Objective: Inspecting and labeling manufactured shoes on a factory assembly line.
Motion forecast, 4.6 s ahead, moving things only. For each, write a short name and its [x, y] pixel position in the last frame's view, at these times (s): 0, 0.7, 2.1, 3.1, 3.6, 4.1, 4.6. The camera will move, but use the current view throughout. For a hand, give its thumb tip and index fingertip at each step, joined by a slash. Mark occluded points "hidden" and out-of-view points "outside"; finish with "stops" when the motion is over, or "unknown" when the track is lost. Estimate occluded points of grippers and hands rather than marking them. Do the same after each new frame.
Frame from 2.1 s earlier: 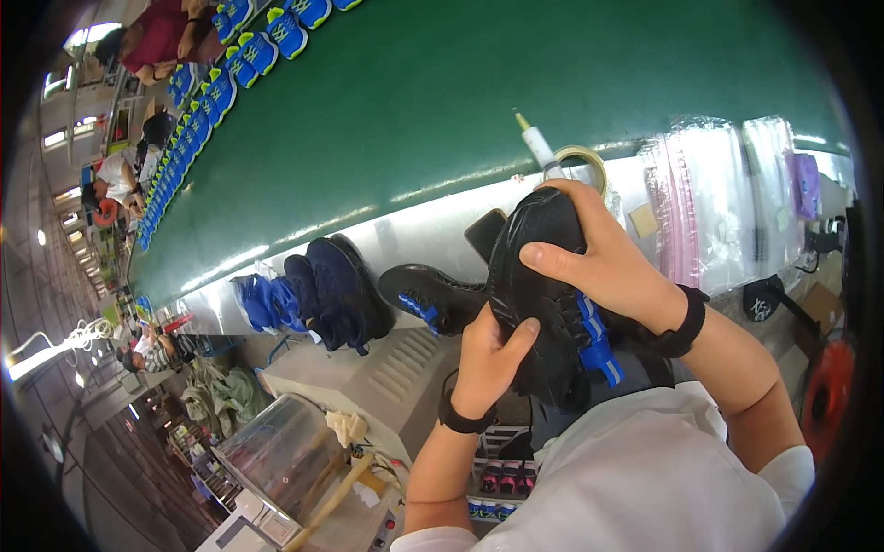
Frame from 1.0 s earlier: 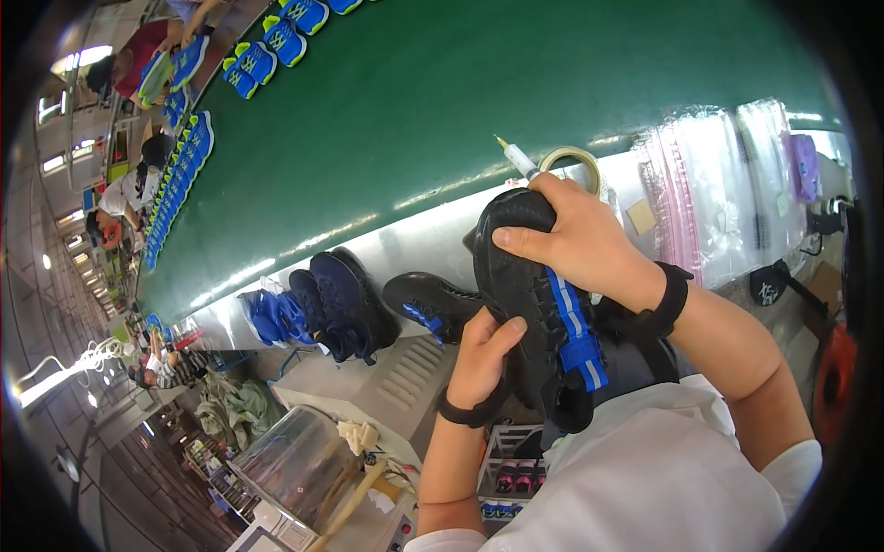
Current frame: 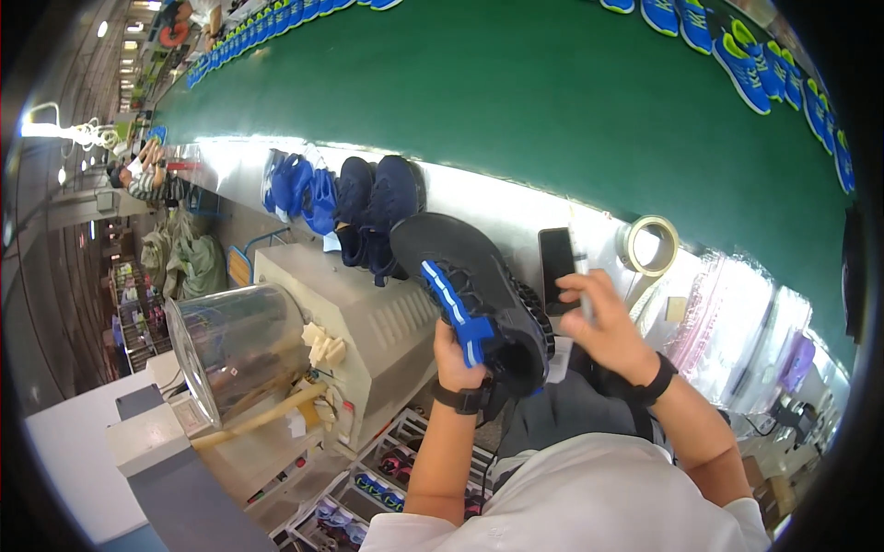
black sneaker with blue stripe: [470, 301] [491, 276] [562, 226] stops
black sneaker with blue stripe: [536, 315] [545, 259] [583, 320] [590, 319] [586, 322] stops
glue syringe with yellow tip: [584, 287] [600, 235] [613, 259] [622, 261] [633, 263] stops
left hand: [440, 314]/[466, 298] [495, 315]/[488, 302] [592, 281]/[533, 197] [591, 263]/[567, 209] [573, 252]/[552, 202] [580, 255]/[552, 205] [587, 261]/[537, 200]
right hand: [560, 326]/[565, 286] [586, 293]/[592, 262] [592, 333]/[605, 294] [606, 311]/[605, 296] [610, 345]/[618, 296] [598, 344]/[620, 301] [602, 342]/[617, 304]

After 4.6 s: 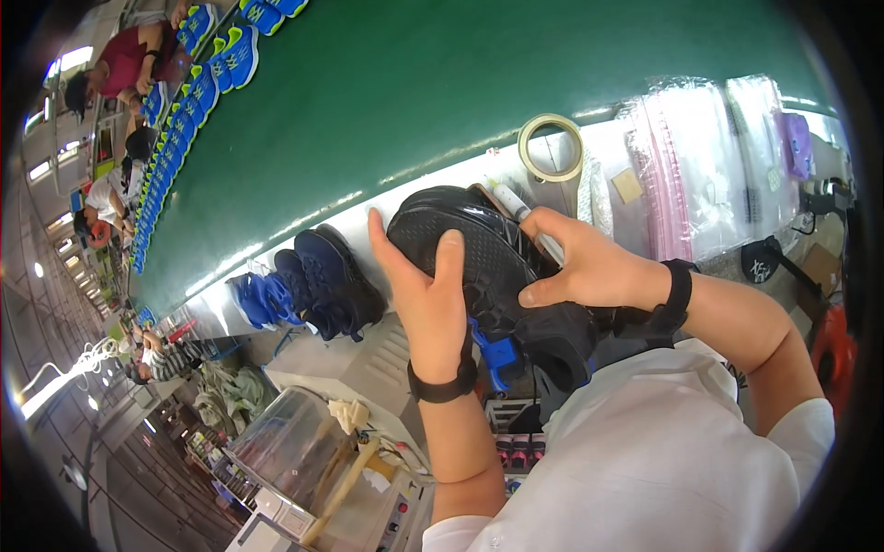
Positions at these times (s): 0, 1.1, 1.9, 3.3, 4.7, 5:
black sneaker with blue stripe: [495, 293] [503, 273] [494, 290] [534, 237] [557, 255] [562, 261]
glue syringe with yellow tip: [514, 206] hidden [547, 201] hidden [514, 113] [503, 124]
left hand: [449, 240]/[378, 218] [513, 268]/[438, 219] [462, 290]/[438, 246] [503, 265]/[473, 221] [558, 280]/[552, 246] [564, 299]/[550, 254]
right hand: [525, 298]/[527, 246] [532, 292]/[534, 233] [563, 238]/[545, 225] [565, 244]/[537, 159] [524, 233]/[532, 155] [521, 204]/[523, 166]

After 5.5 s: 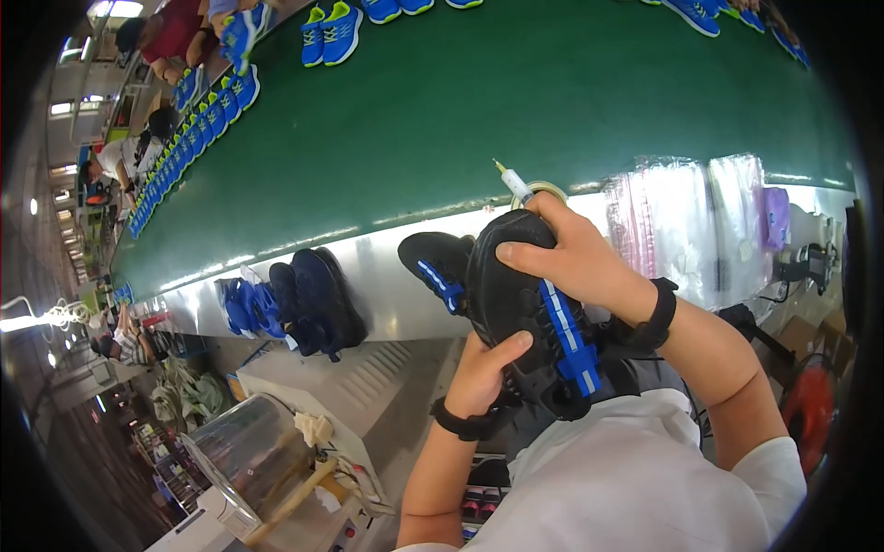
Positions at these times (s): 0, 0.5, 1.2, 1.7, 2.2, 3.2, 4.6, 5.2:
black sneaker with blue stripe: [533, 310] [526, 314] [549, 290] [534, 288] [522, 289] [516, 292] [500, 297] [496, 298]
glue syringe with yellow tip: [515, 184] [515, 179] [544, 156] [564, 189] [553, 187] [553, 192] [540, 220] [537, 223]
left hand: [526, 337]/[524, 304] [508, 332]/[519, 301] [520, 370]/[523, 316] [522, 362]/[517, 316] [528, 367]/[516, 328] [535, 370]/[516, 335] [520, 368]/[494, 314] [517, 368]/[497, 315]
right hand: [507, 250]/[523, 229] [494, 250]/[527, 218] [564, 178]/[547, 181] [542, 289]/[565, 203] [524, 309]/[554, 208] [520, 315]/[553, 216] [523, 362]/[536, 257] [522, 362]/[535, 261]

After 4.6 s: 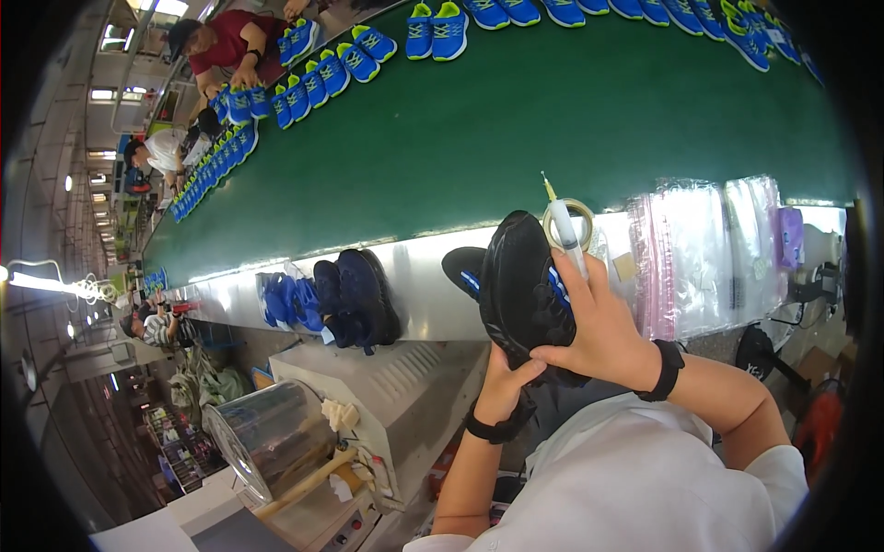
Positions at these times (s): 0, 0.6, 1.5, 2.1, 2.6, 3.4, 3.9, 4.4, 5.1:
black sneaker with blue stripe: [466, 270] [466, 270] [466, 270] [466, 270] [466, 270] [466, 270] [466, 270] [466, 270] [455, 307]
black sneaker with blue stripe: [528, 293] [524, 294] [526, 326] [532, 321] [534, 320] [514, 342] [492, 351] [457, 352] [465, 349]
glue syringe with yellow tip: [564, 225] [562, 227] [512, 196] [518, 192] [519, 196] [514, 205] [510, 201] [525, 249] [508, 254]
left hand: [542, 359]/[521, 313] [539, 359]/[524, 314] [507, 349]/[514, 312] [513, 336]/[522, 317] [528, 339]/[522, 328] [471, 330]/[505, 318] [456, 343]/[493, 338] [431, 354]/[450, 337] [453, 343]/[469, 327]
right hand: [545, 351]/[559, 255] [543, 351]/[558, 258] [518, 275]/[515, 249] [512, 243]/[520, 240] [516, 236]/[519, 241] [505, 293]/[507, 259] [531, 259]/[523, 244] [547, 285]/[541, 260] [539, 301]/[544, 288]

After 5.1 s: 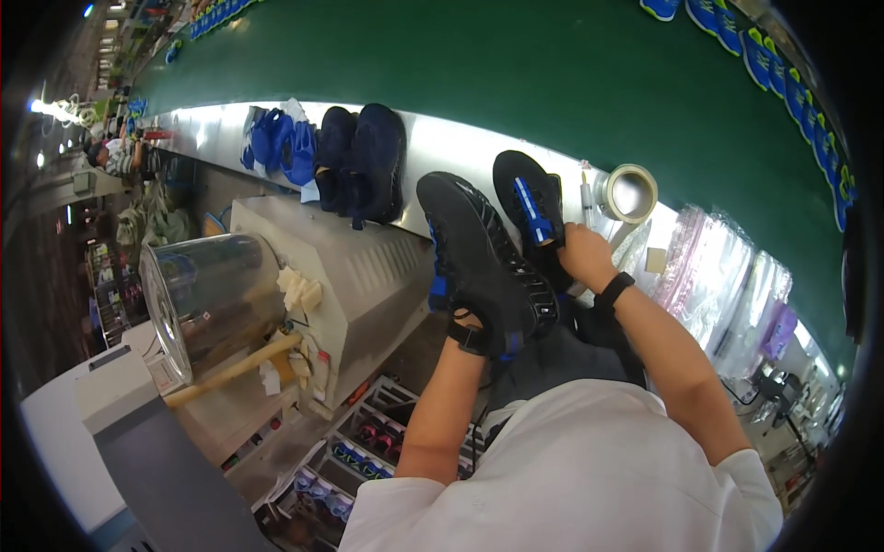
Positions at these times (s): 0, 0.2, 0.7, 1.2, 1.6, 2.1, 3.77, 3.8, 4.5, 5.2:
black sneaker with blue stripe: [533, 214] [552, 227] hidden hidden hidden hidden hidden hidden hidden hidden
black sneaker with blue stripe: [483, 265] [480, 265] [573, 288] [621, 305] [612, 308] [638, 276] [635, 244] [634, 243] [635, 239] [660, 255]
left hand: [472, 252]/[500, 242] [475, 258]/[502, 249] [579, 272]/[624, 266] [643, 289]/[687, 292] [660, 292]/[700, 289] [644, 239]/[698, 231] [567, 222]/[609, 215] [567, 219]/[608, 213] [567, 196]/[618, 216] [604, 217]/[644, 231]
right hand: [563, 249]/[571, 238] [589, 256]/[580, 244] [679, 331]/[667, 296] [706, 353]/[695, 317] [704, 368]/[705, 304] [709, 351]/[731, 314] [830, 345]/[795, 274] [828, 341]/[793, 274] [828, 336]/[795, 273] [760, 382]/[768, 270]

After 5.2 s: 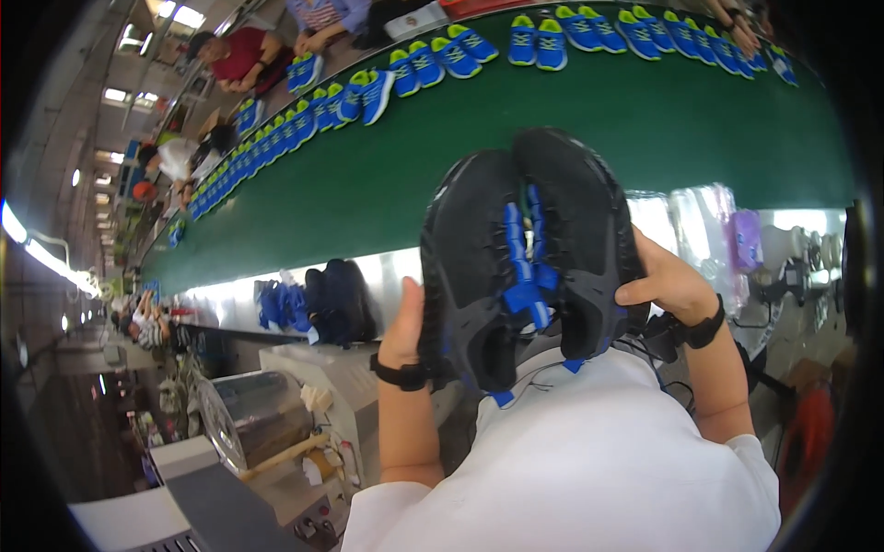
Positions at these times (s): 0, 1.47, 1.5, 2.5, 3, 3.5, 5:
black sneaker with blue stripe: [580, 241] [602, 233] [602, 233] [589, 244] [580, 258] [573, 255] [580, 248]
black sneaker with blue stripe: [472, 273] [507, 265] [507, 265] [520, 257] [516, 267] [506, 267] [621, 220]
left hand: [403, 275]/[460, 265] [476, 264]/[504, 252] [476, 262]/[507, 251] [477, 256]/[529, 245] [474, 265]/[526, 253] [466, 266]/[520, 253] [507, 264]/[537, 262]
right hand: [618, 301]/[596, 215] [635, 229]/[609, 223] [636, 228]/[608, 224] [612, 225]/[573, 235] [606, 232]/[568, 241] [598, 226]/[562, 231] [610, 295]/[607, 276]

